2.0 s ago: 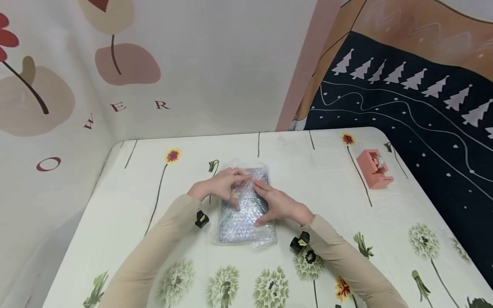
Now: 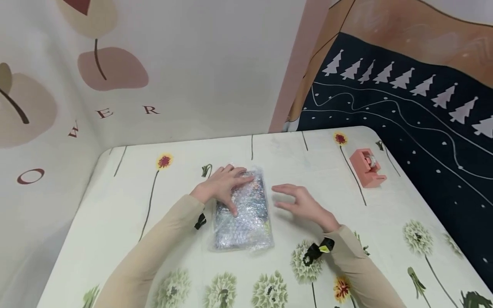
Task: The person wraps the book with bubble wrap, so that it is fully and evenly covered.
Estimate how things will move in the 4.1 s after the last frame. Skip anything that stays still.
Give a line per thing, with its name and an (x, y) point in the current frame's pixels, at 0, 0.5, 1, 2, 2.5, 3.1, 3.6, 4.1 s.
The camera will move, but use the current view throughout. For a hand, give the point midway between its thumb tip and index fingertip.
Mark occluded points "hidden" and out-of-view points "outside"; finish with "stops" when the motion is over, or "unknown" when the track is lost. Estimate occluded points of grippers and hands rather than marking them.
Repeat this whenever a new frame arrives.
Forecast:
right hand: (268, 197) (353, 168) (378, 170) (384, 163) unknown

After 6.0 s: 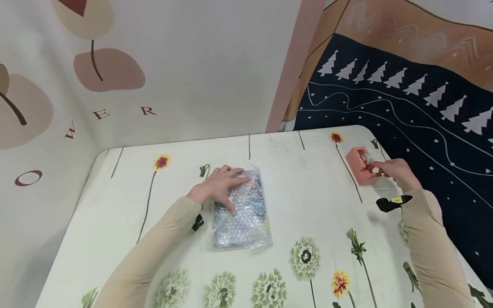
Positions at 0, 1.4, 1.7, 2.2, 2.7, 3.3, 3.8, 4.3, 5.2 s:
strip of clear tape: (374, 169) (375, 169) (376, 168) (376, 168) (374, 166) (374, 167) (376, 170) (376, 177) (375, 181)
right hand: (368, 168) (371, 162) (373, 161) (375, 165) (375, 163) (375, 164) (380, 165) (382, 175) (371, 181)

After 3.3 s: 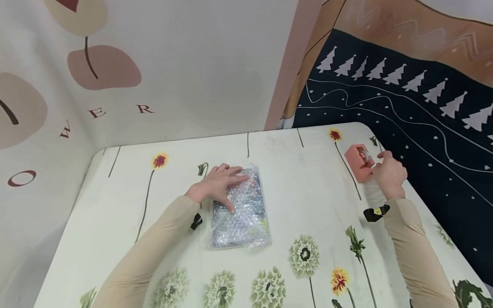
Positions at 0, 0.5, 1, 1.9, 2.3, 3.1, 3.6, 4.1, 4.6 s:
strip of clear tape: (373, 164) (375, 167) (375, 175) (374, 178) stops
right hand: (374, 161) (379, 163) (381, 173) (370, 179) (375, 181) (367, 183) stops

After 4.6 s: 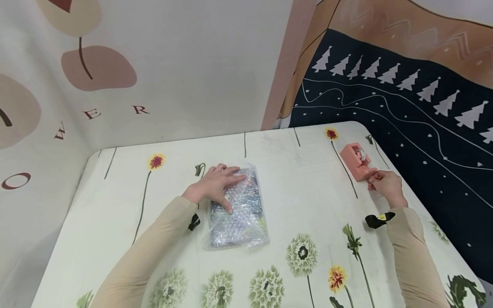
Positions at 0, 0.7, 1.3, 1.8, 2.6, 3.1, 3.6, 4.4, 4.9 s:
strip of clear tape: (371, 177) (368, 180) (354, 171) (327, 167) (258, 176) (240, 181) (234, 182) hidden hidden
right hand: (366, 181) (368, 184) (355, 177) (325, 170) (256, 178) (236, 186) (231, 189) (226, 197) (227, 199)

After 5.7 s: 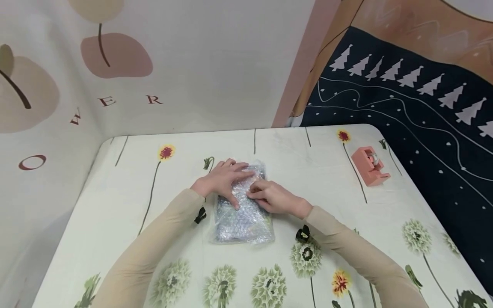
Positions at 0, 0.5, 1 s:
right hand: (244, 198) (237, 194) (234, 193)

